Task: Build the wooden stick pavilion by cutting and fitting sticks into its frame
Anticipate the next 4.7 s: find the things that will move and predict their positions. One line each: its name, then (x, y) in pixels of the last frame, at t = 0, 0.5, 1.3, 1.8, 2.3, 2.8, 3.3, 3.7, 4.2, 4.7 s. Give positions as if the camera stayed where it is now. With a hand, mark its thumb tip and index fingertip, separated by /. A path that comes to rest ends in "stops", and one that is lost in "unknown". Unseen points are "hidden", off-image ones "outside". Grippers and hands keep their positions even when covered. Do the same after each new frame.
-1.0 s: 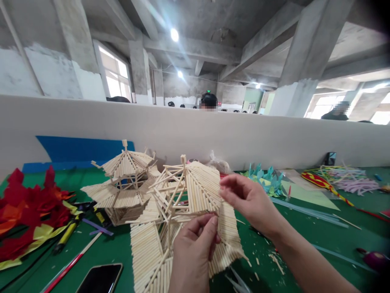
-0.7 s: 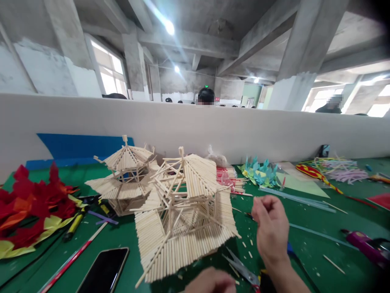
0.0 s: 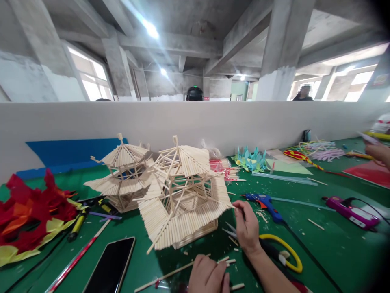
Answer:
left hand: (220, 272)/(229, 267) (222, 274)/(227, 265) (207, 278)/(216, 264) (206, 275)/(210, 260) (183, 273)/(188, 266) (173, 243)/(173, 227) (179, 252)/(181, 230) (177, 260)/(178, 236) outside/(190, 287) (166, 278)/(172, 278)
right hand: (237, 208)/(234, 207) (259, 200)/(252, 204) (276, 242)/(272, 235) (275, 224)/(272, 219) (253, 224)/(250, 214) (220, 223)/(221, 223) (221, 223)/(214, 219) (226, 222)/(221, 218) (227, 257)/(221, 257) (239, 238)/(235, 233)

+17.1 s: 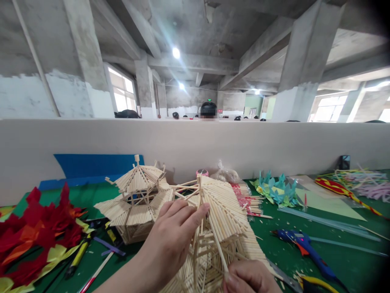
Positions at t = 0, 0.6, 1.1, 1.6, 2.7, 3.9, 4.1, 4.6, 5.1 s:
long wooden stick: (217, 242) (218, 244) (218, 244) (221, 250) (221, 252) stops

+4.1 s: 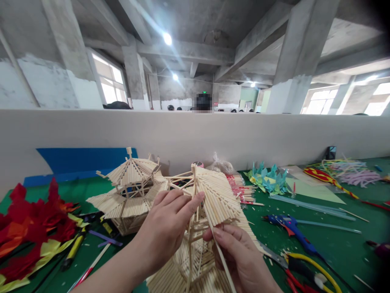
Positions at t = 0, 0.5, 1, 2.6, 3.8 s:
long wooden stick: (215, 239) (214, 237) (215, 238) (216, 238) outside
right hand: (214, 228)/(208, 240) (213, 228)/(207, 239) (214, 229)/(206, 239) (214, 228)/(207, 238) outside

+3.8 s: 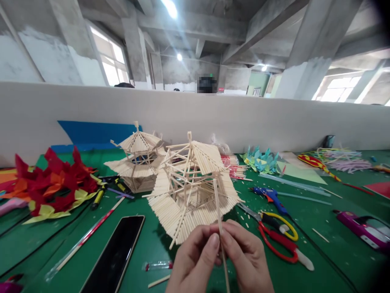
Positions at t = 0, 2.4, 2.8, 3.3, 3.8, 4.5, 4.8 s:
long wooden stick: (221, 232) hidden hidden hidden (224, 243) (218, 246) (218, 252)
scissors with red and yellow handles: (271, 228) (288, 225) (273, 231) (274, 232) (285, 244) (259, 279) (254, 280)
right hand: (221, 234)/(210, 238) (291, 226)/(284, 215) (266, 237)/(271, 221) (270, 237)/(277, 222) (270, 251)/(276, 236) outside/(255, 254) outside/(251, 256)

